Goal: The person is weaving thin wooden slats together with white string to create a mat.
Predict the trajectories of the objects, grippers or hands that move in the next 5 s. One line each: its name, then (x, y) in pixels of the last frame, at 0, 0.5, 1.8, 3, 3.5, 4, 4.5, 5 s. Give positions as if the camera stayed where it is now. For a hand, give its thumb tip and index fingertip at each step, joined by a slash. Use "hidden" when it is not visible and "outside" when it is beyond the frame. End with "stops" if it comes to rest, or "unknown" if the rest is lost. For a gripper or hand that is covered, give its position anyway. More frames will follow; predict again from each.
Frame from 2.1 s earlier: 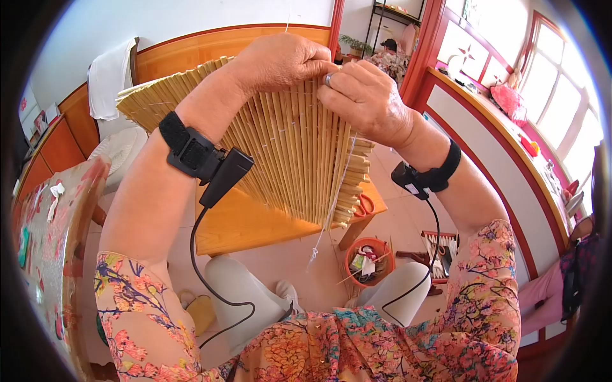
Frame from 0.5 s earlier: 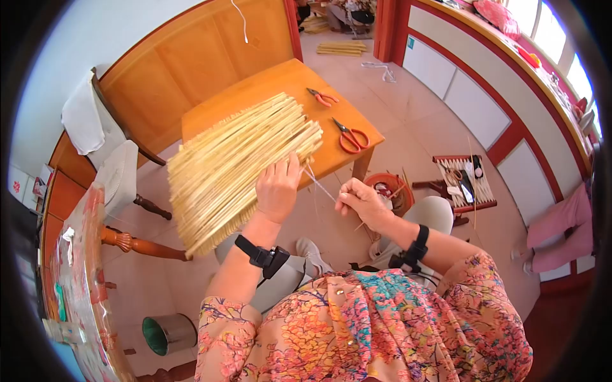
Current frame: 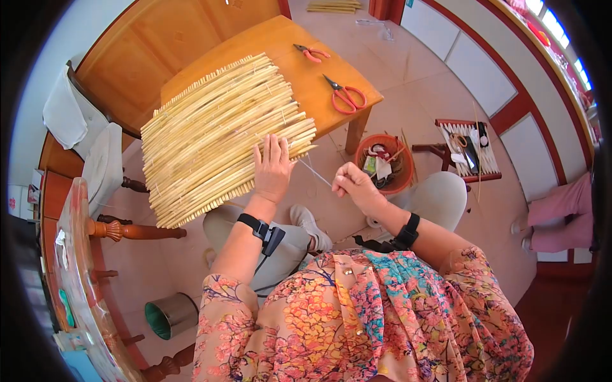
white string: (318, 175) (313, 170) (407, 236) (305, 157) (305, 161) (306, 179) (329, 176) (316, 174)
right hand: (339, 173)/(339, 175) (326, 181)/(329, 180) (529, 294)/(526, 296) (309, 154)/(303, 157) (309, 158)/(308, 164) (304, 175)/(308, 174) (354, 187)/(352, 189) (342, 162)/(339, 153)

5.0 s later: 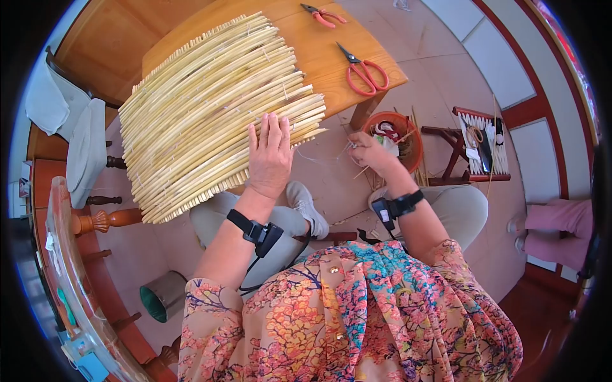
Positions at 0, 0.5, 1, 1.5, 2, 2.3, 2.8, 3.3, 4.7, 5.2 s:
woven slat mat: (215, 115) (219, 115) (216, 119) (210, 123) (208, 124) (208, 126) (212, 125) (218, 122) stops
white string: (320, 159) (337, 174) (347, 191) (328, 181) (321, 186) (323, 183) (316, 165) (319, 164) (323, 161) (322, 171)
left hand: (294, 144)/(284, 117) (285, 143)/(281, 109) (292, 155)/(287, 121) (291, 148)/(286, 122) (289, 150)/(284, 119) (291, 149)/(279, 115) (294, 152)/(280, 116) (295, 147)/(286, 131) (295, 146)/(288, 139) (296, 144)/(290, 138)
right hand: (352, 149)/(348, 136) (382, 181)/(362, 153) (364, 144)/(364, 149) (315, 127)/(317, 126) (313, 124)/(314, 122) (314, 131)/(313, 130) (324, 147)/(322, 148) (332, 155)/(330, 159) (342, 139)/(337, 140) (329, 125)/(323, 125)

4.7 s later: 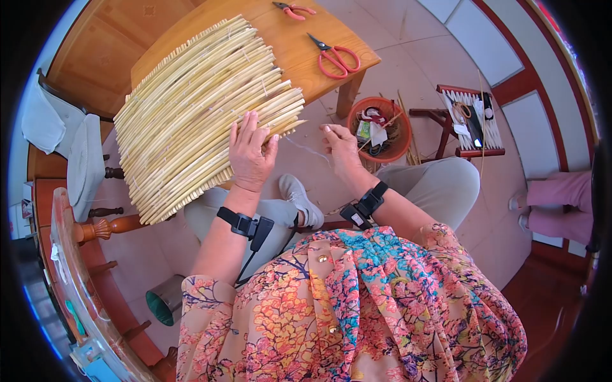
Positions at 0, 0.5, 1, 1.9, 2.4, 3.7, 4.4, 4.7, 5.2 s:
woven slat mat: (203, 117) (202, 118) (201, 119) (199, 120) (200, 121) (195, 125) (199, 120) (199, 122) (184, 113)
white string: (306, 149) (303, 157) (302, 159) (305, 163) (306, 162) (311, 169) (288, 143) (292, 148) (258, 117)
metal needle: hidden hidden hidden hidden (307, 127) (314, 116) (294, 117) (283, 118) (261, 119)
left hand: (274, 135)/(267, 130) (275, 134)/(269, 128) (275, 133)/(267, 129) (277, 139)/(269, 126) (278, 138)/(269, 127) (274, 132)/(265, 129) (276, 138)/(269, 127) (272, 139)/(270, 127) (235, 116)/(232, 97)
right hand: (322, 126)/(318, 127) (304, 112)/(299, 113) (298, 111)/(296, 111) (300, 112)/(296, 113) (307, 135)/(304, 134) (315, 134)/(312, 138) (293, 148)/(290, 148) (304, 146)/(299, 147) (277, 111)/(267, 115)

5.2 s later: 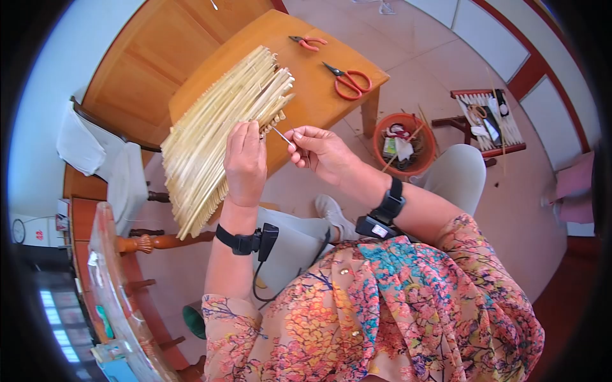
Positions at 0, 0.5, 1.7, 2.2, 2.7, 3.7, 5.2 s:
woven slat mat: (220, 134) (187, 60) (179, 63) (180, 65) (180, 66) (179, 67) (209, 160)
white string: (281, 136) (190, 81) (181, 59) (181, 61) (182, 60) (185, 63) (296, 191)
metal needle: (284, 138) (183, 64) (182, 52) (184, 53) (186, 52) (188, 53) (289, 165)
left hand: (262, 135)/(258, 120) (157, 72)/(154, 56) (154, 65)/(151, 51) (154, 65)/(151, 51) (154, 67)/(151, 52) (157, 69)/(152, 54) (254, 174)/(240, 156)
right hand: (297, 130)/(289, 134) (203, 78)/(192, 92) (201, 61)/(206, 64) (202, 59)/(207, 64) (207, 63)/(211, 66) (210, 62)/(212, 67) (305, 175)/(292, 170)

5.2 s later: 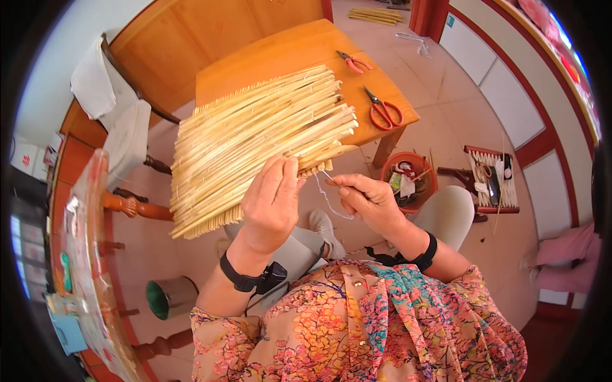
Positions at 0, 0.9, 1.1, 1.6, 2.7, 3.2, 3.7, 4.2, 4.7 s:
white string: (328, 202) (324, 204) (323, 204) (322, 207) (314, 204) (313, 207) (314, 205) (314, 206) (314, 201)
left hand: (295, 174)/(292, 153) (294, 188)/(294, 169) (292, 188)/(292, 171) (288, 190)/(289, 173) (286, 191)/(287, 170) (287, 191)/(289, 170) (288, 192)/(290, 171) (286, 186)/(285, 166) (285, 187)/(287, 168)
right hand: (340, 189)/(330, 181) (337, 191)/(331, 184) (334, 190)/(329, 186) (330, 192)/(327, 192) (319, 195)/(315, 192) (318, 195)/(316, 194) (321, 195)/(319, 195) (322, 193)/(321, 191) (327, 192)/(324, 187)

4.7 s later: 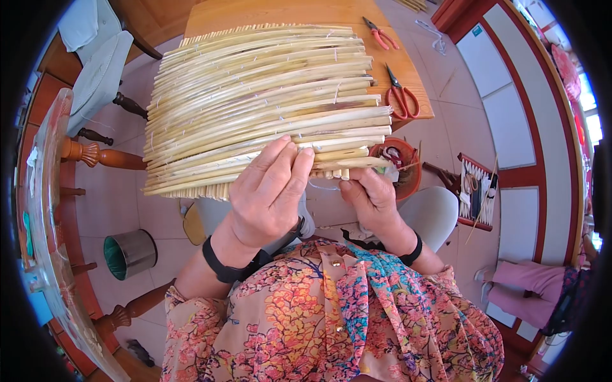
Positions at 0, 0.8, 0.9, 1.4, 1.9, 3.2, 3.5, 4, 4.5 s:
white string: (323, 188) (324, 199) (325, 196) (325, 218) (324, 204) (327, 198) (327, 194) (325, 195) (322, 199)
metal needle: hidden hidden hidden hidden hidden (320, 163) (330, 165) stops
left hand: (296, 168)/(308, 147) (298, 172)/(309, 152) (299, 172)/(310, 152) (302, 177)/(312, 157) (300, 177)/(313, 156) (307, 182)/(318, 160) (309, 175)/(321, 158) (309, 180)/(318, 158) (307, 175)/(318, 156)
right hand: (340, 181)/(338, 174) (343, 182)/(337, 179) (343, 183)/(339, 177) (340, 196)/(334, 195) (338, 196)/(332, 193) (340, 178)/(332, 174) (339, 177)/(331, 171) (333, 177)/(335, 168) (340, 181)/(332, 167)

